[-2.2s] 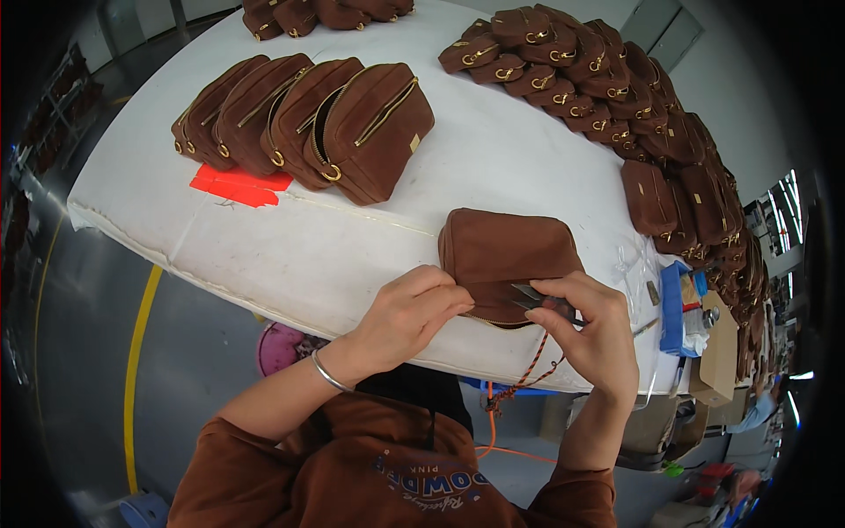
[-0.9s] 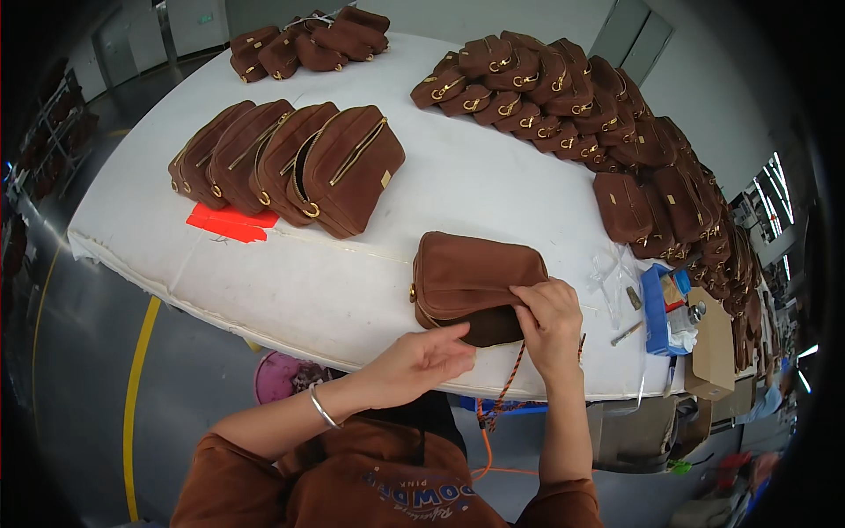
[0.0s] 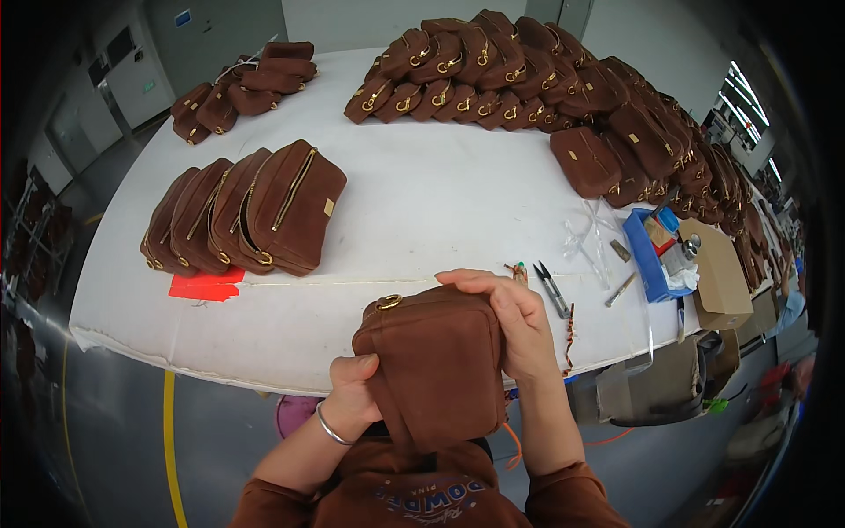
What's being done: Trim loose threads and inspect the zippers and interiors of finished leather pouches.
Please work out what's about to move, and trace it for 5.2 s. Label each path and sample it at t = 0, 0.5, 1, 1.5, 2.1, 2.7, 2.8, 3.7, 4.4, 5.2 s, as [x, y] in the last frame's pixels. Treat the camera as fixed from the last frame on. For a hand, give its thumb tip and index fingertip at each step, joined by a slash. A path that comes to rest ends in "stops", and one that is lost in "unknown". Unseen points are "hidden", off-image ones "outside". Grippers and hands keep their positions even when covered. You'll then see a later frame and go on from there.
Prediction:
brown leather zip pouch: [433, 367] [430, 369] [453, 294] [443, 301] [436, 284] [441, 298] [454, 308] [440, 299] [445, 302] [482, 294]
left hand: [360, 358]/[419, 318] [387, 360]/[438, 311] [465, 389]/[499, 300] [422, 326]/[442, 270] [446, 360]/[457, 306] [399, 338]/[419, 279] [420, 360]/[435, 303] [420, 305]/[427, 269] [367, 288]/[413, 261] [444, 258]/[479, 259]
right hand: [489, 286]/[455, 286] [489, 289]/[446, 308] [574, 264]/[521, 231] [534, 304]/[509, 275] [505, 304]/[502, 278] [501, 344]/[504, 276] [506, 356]/[504, 288] [493, 350]/[487, 287] [524, 337]/[522, 265] [555, 261]/[547, 227]

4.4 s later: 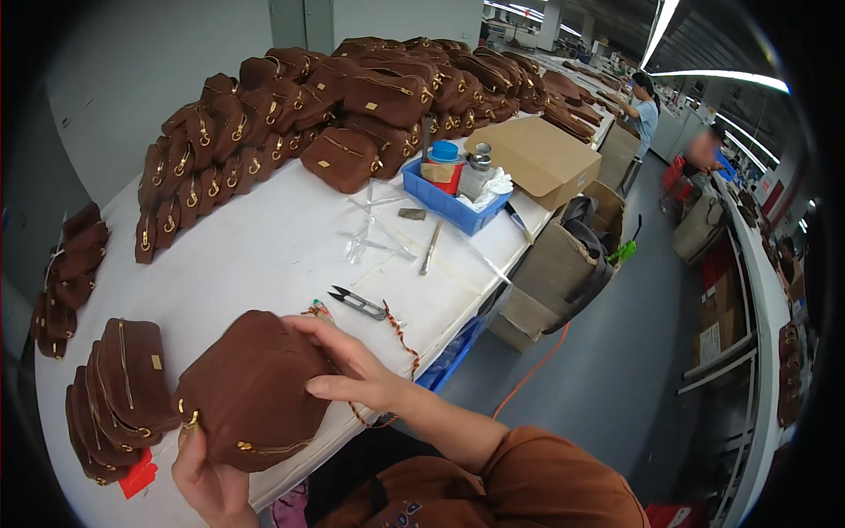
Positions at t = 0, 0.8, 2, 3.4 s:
brown leather zip pouch: [253, 389] [260, 373] [246, 432] [226, 422]
left hand: [179, 424]/[193, 385] [205, 370]/[234, 350] [205, 405]/[233, 368] [200, 417]/[206, 370]
right hand: [311, 385]/[282, 322] [294, 305]/[279, 276] [250, 411]/[229, 337] [253, 415]/[230, 358]

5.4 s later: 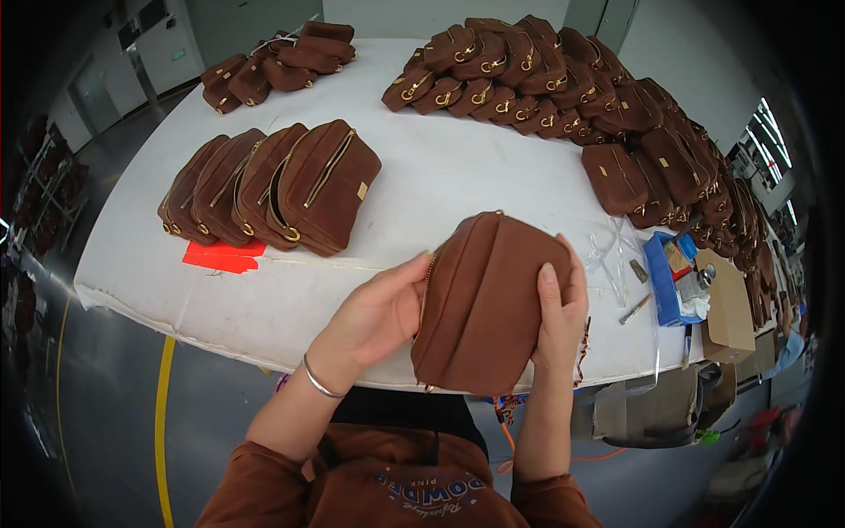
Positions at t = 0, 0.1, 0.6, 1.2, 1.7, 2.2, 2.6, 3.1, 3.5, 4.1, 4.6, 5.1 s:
brown leather zip pouch: [488, 304] [521, 262] [458, 335] [499, 287] [476, 252] [456, 253] [459, 262] [461, 272] [445, 293] [405, 305] [457, 333] [454, 358]
left hand: [420, 257]/[459, 255] [437, 285]/[462, 250] [400, 303]/[426, 295] [426, 335]/[457, 275] [432, 278]/[452, 217] [410, 257]/[425, 195] [411, 270]/[428, 233] [419, 290]/[438, 256] [483, 348]/[485, 319] [482, 368]/[487, 330] [449, 325]/[474, 265] [459, 287]/[472, 268]
right hand: [546, 266]/[557, 238] [557, 280]/[606, 227] [499, 362]/[517, 305] [534, 329]/[586, 261] [512, 278]/[534, 238] [507, 293]/[519, 257] [529, 283]/[528, 259] [540, 273]/[532, 257] [523, 241]/[512, 227] [473, 294]/[464, 285] [512, 279]/[485, 263] [498, 276]/[488, 280]

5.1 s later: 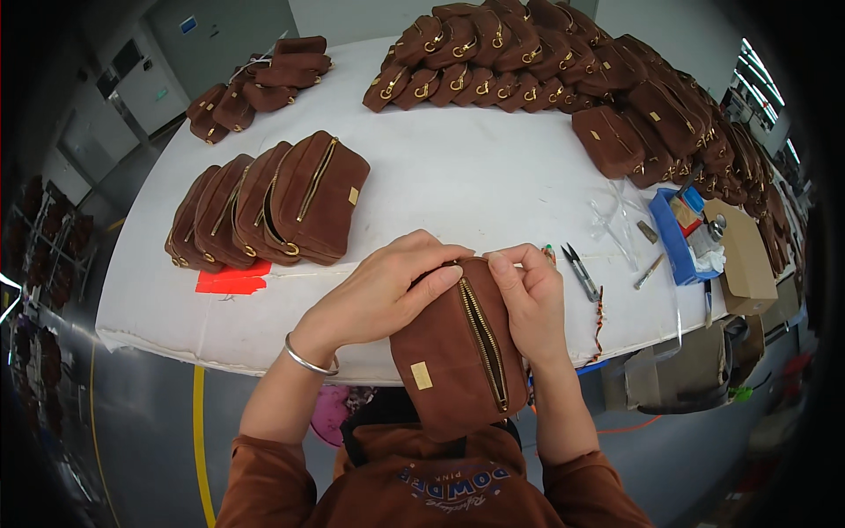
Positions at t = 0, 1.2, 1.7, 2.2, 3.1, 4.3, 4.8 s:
brown leather zip pouch: [459, 346] [446, 319] [438, 323] [445, 326] [445, 336] [445, 336] [445, 282]
green-handled awl with braided cord: [548, 253] [551, 260] [545, 260] [590, 208] [489, 253] [471, 284] [557, 225]
left hand: [452, 274]/[465, 254] [426, 237]/[422, 247] [421, 244]/[417, 258] [426, 245]/[421, 262] [430, 252]/[424, 267] [427, 246]/[427, 263] [393, 216]/[397, 230]
right hand: [492, 257]/[485, 263] [549, 258]/[553, 255] [566, 278]/[568, 269] [572, 232]/[577, 232] [453, 259]/[462, 249] [451, 282]/[447, 266] [560, 249]/[568, 228]

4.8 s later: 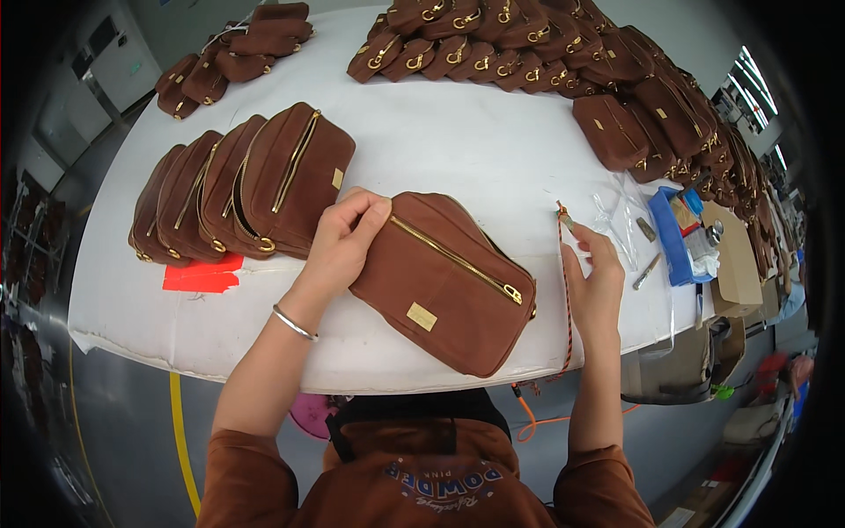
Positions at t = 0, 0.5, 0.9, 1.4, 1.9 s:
brown leather zip pouch: [445, 281] [455, 228] [464, 218] [459, 240] [462, 232]
green-handled awl with braided cord: [568, 222] [580, 239] stops
left hand: [388, 205]/[390, 221] [361, 186]/[373, 177] [374, 197]/[389, 192] [392, 242]/[384, 194] [403, 224]/[394, 176]
right hand: [568, 248]/[578, 226] [499, 275]/[545, 205] [515, 274]/[550, 201] [506, 297]/[537, 225] [554, 284]/[547, 225]

